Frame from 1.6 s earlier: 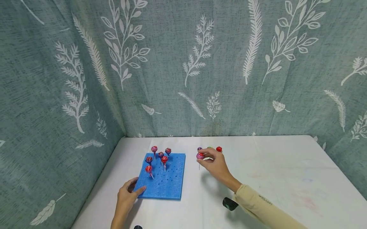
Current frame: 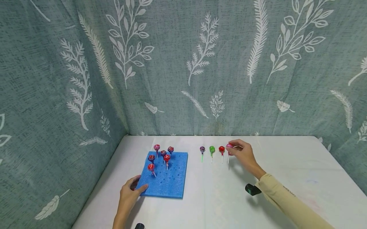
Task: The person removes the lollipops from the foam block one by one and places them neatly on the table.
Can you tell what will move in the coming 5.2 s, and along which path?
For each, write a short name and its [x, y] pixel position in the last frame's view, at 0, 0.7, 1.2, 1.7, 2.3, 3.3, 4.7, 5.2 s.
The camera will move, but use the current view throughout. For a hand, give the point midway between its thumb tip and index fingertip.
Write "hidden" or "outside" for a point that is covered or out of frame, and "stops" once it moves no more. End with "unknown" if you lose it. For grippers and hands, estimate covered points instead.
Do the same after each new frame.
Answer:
right hand: [222, 145] [224, 144] [224, 146] [224, 149] [224, 149] [225, 150] [193, 145] [181, 147]

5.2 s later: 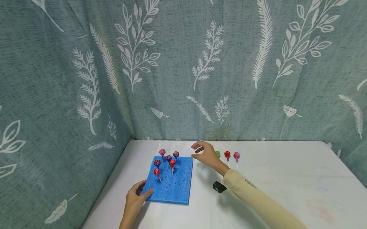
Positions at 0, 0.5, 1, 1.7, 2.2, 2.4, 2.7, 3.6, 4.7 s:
purple lollipop: [176, 155] [176, 155] [176, 155] [175, 154] [177, 151] [179, 147] [182, 145] [191, 142] [204, 143]
right hand: [187, 151] [180, 153] [174, 152] [169, 153] [171, 150] [173, 146] [175, 144] [184, 141] [198, 142]

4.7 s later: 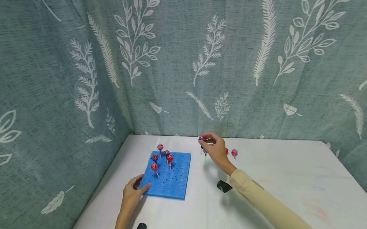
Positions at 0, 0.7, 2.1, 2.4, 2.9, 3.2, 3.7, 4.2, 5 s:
purple lollipop: [202, 139] [213, 141] [235, 145] [239, 147] [244, 149] [244, 151] [245, 152] stops
right hand: [196, 138] [207, 140] [229, 142] [232, 144] [236, 145] [237, 149] [238, 149] [238, 152] [240, 149]

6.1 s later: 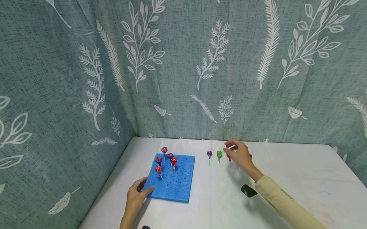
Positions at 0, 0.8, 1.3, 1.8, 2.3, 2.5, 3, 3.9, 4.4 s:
red lollipop: [174, 162] [174, 162] [174, 162] [174, 162] [174, 161] [173, 162] [173, 164] [179, 154] [186, 154]
right hand: [219, 146] [198, 151] [186, 153] [176, 156] [168, 159] [166, 160] [166, 163] [173, 153] [179, 153]

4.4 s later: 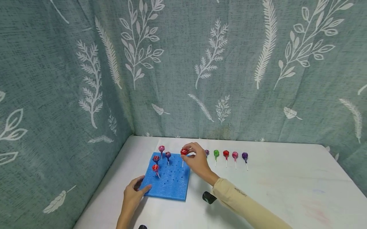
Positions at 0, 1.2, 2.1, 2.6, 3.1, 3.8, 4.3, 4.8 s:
red lollipop: [184, 153] [198, 161] [205, 170] [205, 173] stops
right hand: [177, 152] [190, 160] [198, 168] [198, 172] [198, 171] [197, 167] [192, 158] [179, 154]

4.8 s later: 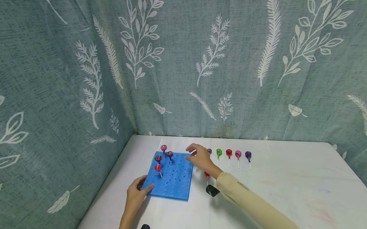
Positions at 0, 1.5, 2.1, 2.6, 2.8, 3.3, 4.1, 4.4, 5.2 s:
purple lollipop: [170, 155] [167, 156] [170, 157] [172, 151] [174, 147] [182, 145] [197, 145] [202, 146] [210, 151]
right hand: [181, 153] [160, 157] [163, 157] [166, 150] [168, 147] [175, 143] [190, 144] [195, 145] [204, 149]

